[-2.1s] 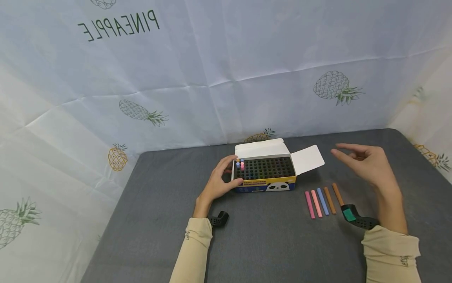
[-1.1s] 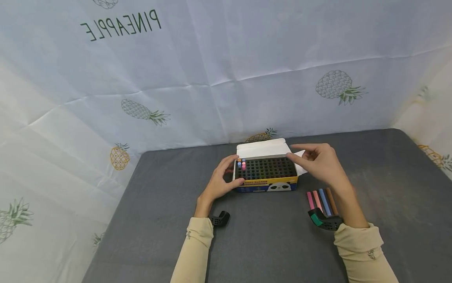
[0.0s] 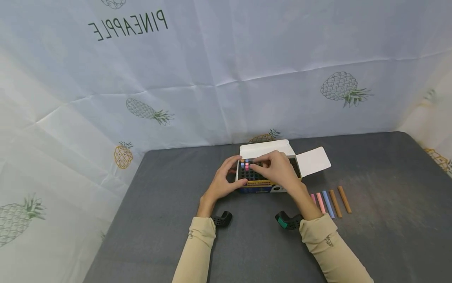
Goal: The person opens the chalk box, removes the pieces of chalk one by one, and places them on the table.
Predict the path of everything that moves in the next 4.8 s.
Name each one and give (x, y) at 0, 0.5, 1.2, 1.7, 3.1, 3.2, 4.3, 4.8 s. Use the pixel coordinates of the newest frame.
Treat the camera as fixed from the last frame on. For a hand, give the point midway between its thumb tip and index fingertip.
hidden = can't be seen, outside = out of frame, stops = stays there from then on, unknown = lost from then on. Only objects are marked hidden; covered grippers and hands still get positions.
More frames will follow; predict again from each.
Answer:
bright pink chalk stick: (247, 168) (247, 167) (246, 162) (246, 162) (260, 173) (263, 176) (296, 187) (326, 190)
right hand: (251, 166) (246, 169) (244, 159) (244, 158) (259, 171) (262, 173) (297, 182) (329, 185)

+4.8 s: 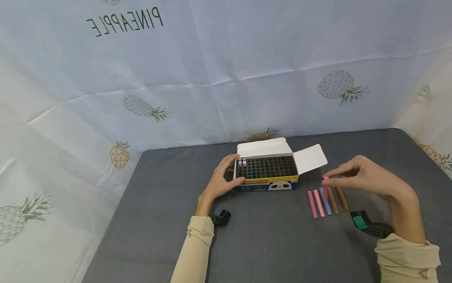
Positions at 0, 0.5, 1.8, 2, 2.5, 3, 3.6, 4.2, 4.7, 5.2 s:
bright pink chalk stick: (326, 189) (343, 194) stops
right hand: (329, 184) (345, 186) (347, 186) (346, 186) (347, 187) (348, 186) (349, 175) (348, 158) (340, 147) (304, 148)

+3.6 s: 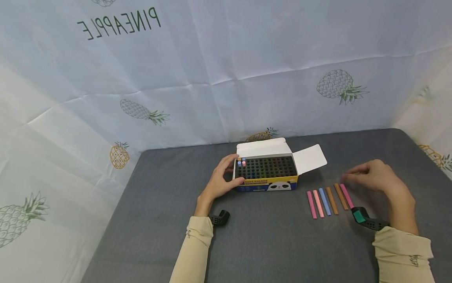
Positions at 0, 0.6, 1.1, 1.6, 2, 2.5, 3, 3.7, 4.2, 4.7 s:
right hand: (351, 178) (350, 162) (343, 152) (307, 154) (282, 156) (261, 159) (244, 164) (244, 166) (241, 161) (241, 157)

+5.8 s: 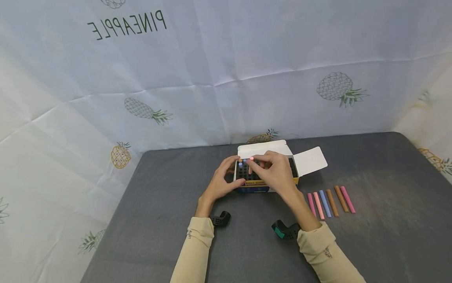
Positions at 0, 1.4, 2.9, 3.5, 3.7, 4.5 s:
pale pink chalk stick: (251, 165) (276, 184) (347, 187) (358, 196) stops
right hand: (249, 162) (273, 185) (347, 180) (358, 188) stops

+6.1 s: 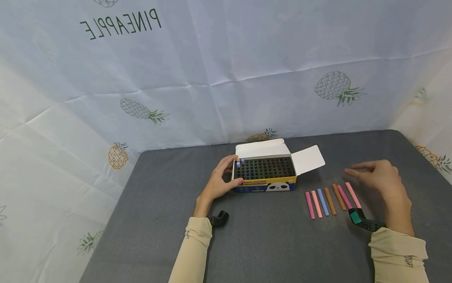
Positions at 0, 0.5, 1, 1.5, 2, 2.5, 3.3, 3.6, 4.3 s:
right hand: (356, 169) (353, 159) (334, 150) (314, 144) (305, 143) (286, 146) (256, 154) (246, 159) (242, 162)

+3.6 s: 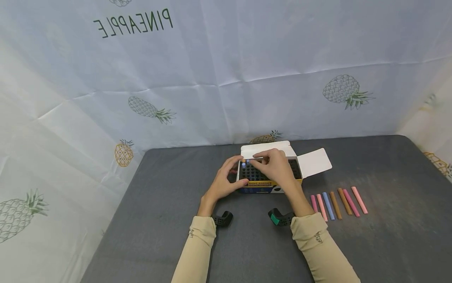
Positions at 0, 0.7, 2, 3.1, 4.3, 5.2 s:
blue chalk stick: (248, 162) (248, 162) (247, 160) (248, 162) (256, 179) (274, 186)
right hand: (252, 160) (248, 163) (245, 157) (246, 159) (254, 175) (273, 184)

